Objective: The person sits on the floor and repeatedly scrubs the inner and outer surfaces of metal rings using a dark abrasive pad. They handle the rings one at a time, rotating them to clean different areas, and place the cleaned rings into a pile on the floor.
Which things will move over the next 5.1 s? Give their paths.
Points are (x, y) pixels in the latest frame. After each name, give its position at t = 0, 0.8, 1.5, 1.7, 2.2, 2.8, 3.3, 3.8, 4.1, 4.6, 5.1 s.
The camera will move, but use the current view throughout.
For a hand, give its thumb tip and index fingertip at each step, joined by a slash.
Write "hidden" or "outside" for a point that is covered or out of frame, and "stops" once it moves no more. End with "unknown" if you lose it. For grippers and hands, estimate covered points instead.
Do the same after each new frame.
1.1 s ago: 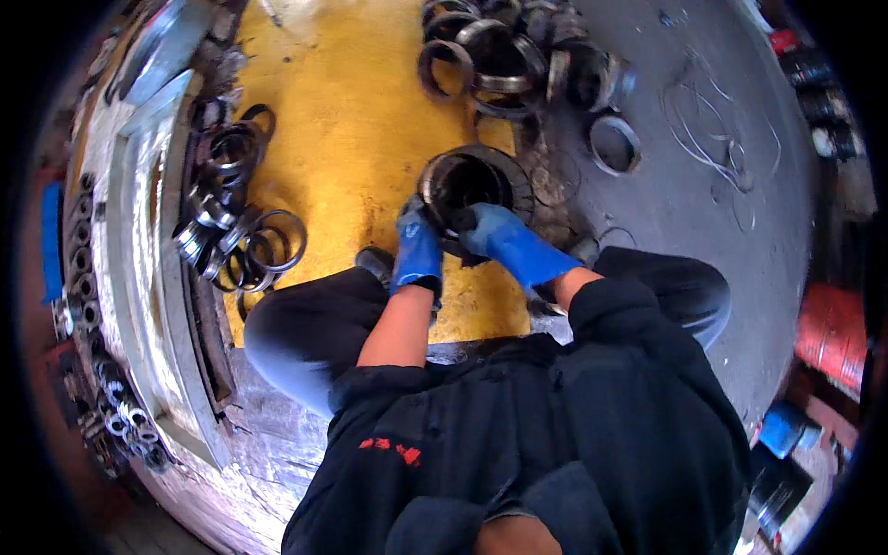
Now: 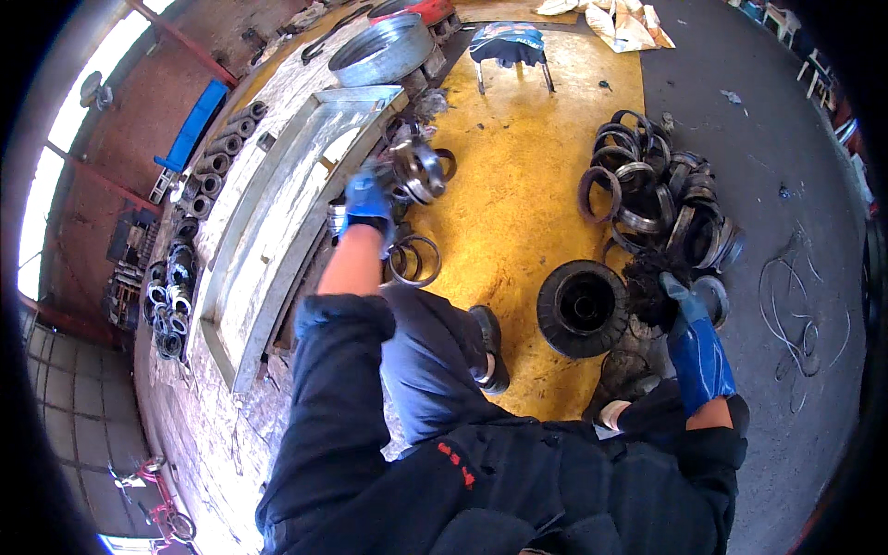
shiny steel ring: (418, 171) (482, 205) stops
dark abrasive pad: (649, 287) (642, 282) (583, 281) (582, 284) (598, 235) (665, 284) (696, 311) (624, 317) (580, 308) (537, 269) (596, 273)
grimy metal ring: (708, 301) (708, 301) (708, 301) (708, 301) (708, 301) (703, 300) (702, 287) (608, 285) (584, 287) (571, 293) (569, 295)
left hand: (383, 168)/(394, 165) (580, 258)/(597, 264) (576, 270)/(593, 256) (580, 253)/(595, 253) (606, 245)/(610, 237) (555, 252)/(555, 265) (558, 243)/(559, 258) (566, 244)/(570, 251) (578, 274)/(583, 276) (540, 273)/(556, 272) (534, 276)/(547, 282)
right hand: (671, 271)/(656, 253) (652, 261)/(640, 249) (662, 245)/(668, 226) (611, 261)/(616, 241) (603, 219)/(599, 224) (683, 319)/(689, 319) (698, 303)/(705, 299) (614, 298)/(619, 294) (573, 306)/(573, 303) (536, 276)/(551, 259) (592, 269)/(599, 269)

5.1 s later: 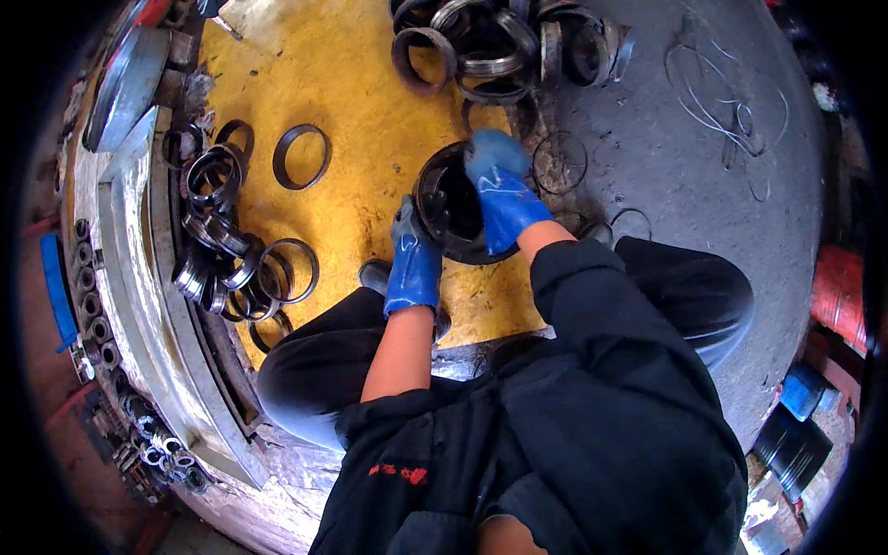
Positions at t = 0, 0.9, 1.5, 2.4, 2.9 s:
dark abrasive pad: (475, 150) (495, 215) (496, 185) (484, 158) (497, 225)
left hand: (405, 195)/(423, 189) (417, 185)/(433, 177) (408, 194)/(424, 183) (433, 183)/(438, 176) (437, 177)/(444, 172)
right hand: (467, 149)/(476, 141) (498, 215)/(488, 202) (500, 174)/(496, 154) (485, 166)/(474, 141) (510, 233)/(499, 209)

